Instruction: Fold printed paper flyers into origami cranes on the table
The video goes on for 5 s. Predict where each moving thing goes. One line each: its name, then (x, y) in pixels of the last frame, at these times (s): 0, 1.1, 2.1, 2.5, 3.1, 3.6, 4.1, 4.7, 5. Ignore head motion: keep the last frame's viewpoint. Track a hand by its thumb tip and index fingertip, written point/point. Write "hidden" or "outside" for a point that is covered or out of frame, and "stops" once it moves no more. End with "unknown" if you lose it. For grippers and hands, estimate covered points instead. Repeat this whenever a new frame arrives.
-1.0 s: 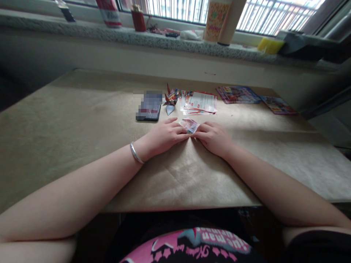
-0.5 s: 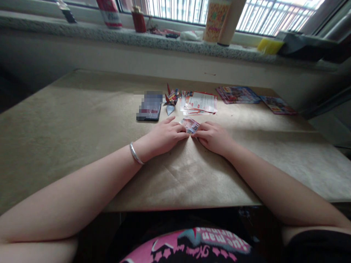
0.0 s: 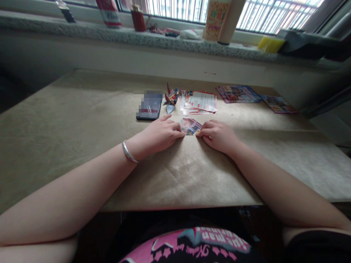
colorful printed square flyer: (190, 127) (188, 128) (190, 126) (190, 126) (190, 126) (195, 131) (192, 136) stops
right hand: (202, 135)/(197, 138) (208, 134)/(203, 138) (209, 133)/(203, 136) (214, 133)/(209, 136) (218, 132)/(213, 136) (201, 137)/(197, 129) (199, 142)/(194, 136) (196, 145)/(192, 130) (193, 145)/(192, 128)

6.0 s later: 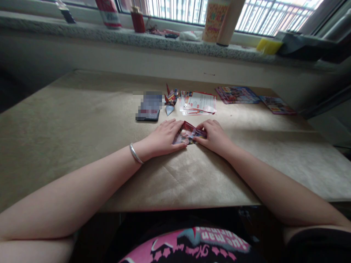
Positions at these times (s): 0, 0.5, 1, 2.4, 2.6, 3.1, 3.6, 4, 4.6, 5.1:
left hand: (188, 144)/(185, 123) (185, 139)/(182, 113) (180, 132)/(186, 116) (186, 126)/(186, 127) (186, 126)/(186, 127) (186, 125)/(187, 126) (187, 126)/(188, 128) (184, 125)/(185, 124) (181, 131)/(188, 126) (183, 134)/(187, 132)
right hand: (195, 138)/(197, 132) (199, 130)/(200, 131) (199, 126)/(203, 126) (194, 131)/(190, 128) (194, 131)/(191, 128) (194, 130)/(191, 128) (192, 130)/(193, 132) (187, 123)/(188, 125) (190, 120)/(192, 123) (192, 118)/(192, 121)

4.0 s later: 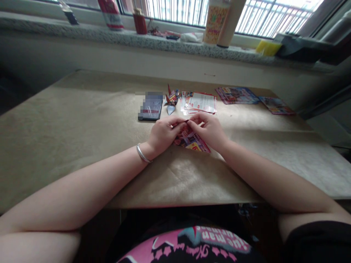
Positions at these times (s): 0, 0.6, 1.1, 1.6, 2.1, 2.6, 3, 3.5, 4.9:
colorful printed square flyer: (190, 139) (193, 131) (193, 129) (193, 124) stops
left hand: (186, 124)/(187, 123) (183, 130)/(189, 126) (185, 133)/(189, 132) (185, 138)/(188, 129) (184, 141)/(190, 131) (184, 140)/(189, 131) (185, 138)/(189, 131) (168, 129)/(172, 133) (169, 131)/(171, 133)
right hand: (189, 123)/(190, 125) (191, 119)/(193, 122) (193, 118)/(193, 121) (196, 114)/(196, 117) (196, 116)/(195, 115) (197, 132)/(193, 134) (200, 131)/(195, 133) (212, 132)/(207, 134) (224, 133)/(218, 135)

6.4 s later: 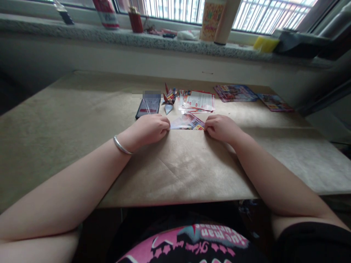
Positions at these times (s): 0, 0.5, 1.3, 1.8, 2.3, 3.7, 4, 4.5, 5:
colorful printed square flyer: (187, 123) (187, 122) (186, 124) (187, 122) (187, 123) (186, 134) (187, 135) (188, 135) (184, 134)
left hand: (165, 128)/(167, 133) (160, 128)/(161, 133) (173, 131)/(177, 114) (173, 129)/(183, 113) (173, 130)/(180, 112) (178, 138)/(182, 137) (178, 141)/(183, 139) (181, 147)/(188, 133) (183, 147)/(184, 131)
right hand: (208, 128)/(205, 132) (212, 128)/(209, 133) (198, 130)/(194, 119) (199, 131)/(194, 117) (201, 130)/(193, 118) (193, 139)/(194, 124) (196, 135)/(199, 114) (194, 136)/(193, 129) (191, 151)/(187, 142)

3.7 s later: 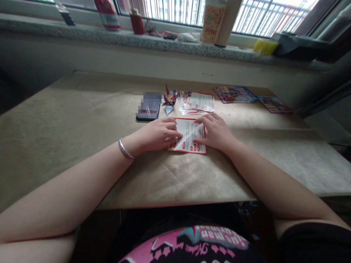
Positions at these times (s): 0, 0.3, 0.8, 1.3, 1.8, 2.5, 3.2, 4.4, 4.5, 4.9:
colorful printed square flyer: (187, 135) (188, 136) (188, 136) (185, 135) (185, 135) (185, 132) (184, 129) stops
left hand: (179, 139)/(183, 138) (179, 142)/(184, 140) (182, 148)/(189, 134) (183, 148)/(184, 132) (182, 149)/(187, 134) (177, 148)/(184, 138) (178, 134)/(181, 113) (179, 136)/(181, 127) (173, 134)/(177, 125) (165, 131)/(170, 119)
right hand: (194, 140)/(195, 125) (196, 136)/(200, 116) (195, 137)/(193, 130) (192, 152)/(188, 144) (193, 150)/(188, 148) (197, 143)/(195, 147) (196, 132)/(200, 135) (193, 130)/(189, 126) (192, 131)/(189, 127) (190, 134)/(189, 126)

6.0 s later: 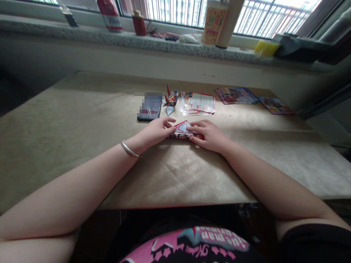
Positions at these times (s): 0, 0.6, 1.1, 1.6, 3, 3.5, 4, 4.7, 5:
left hand: (177, 129)/(176, 123) (176, 130)/(182, 128) (182, 122)/(182, 124) (183, 122)/(182, 124) (185, 122)/(180, 118) (185, 123)/(181, 121) stops
right hand: (190, 138)/(186, 130) (192, 128)/(192, 124) (189, 129)/(187, 125) (189, 130)/(186, 126) (187, 127)/(186, 126) (182, 123)/(183, 122) (182, 123)/(181, 121) (179, 119)/(181, 122) (179, 120)/(182, 123)

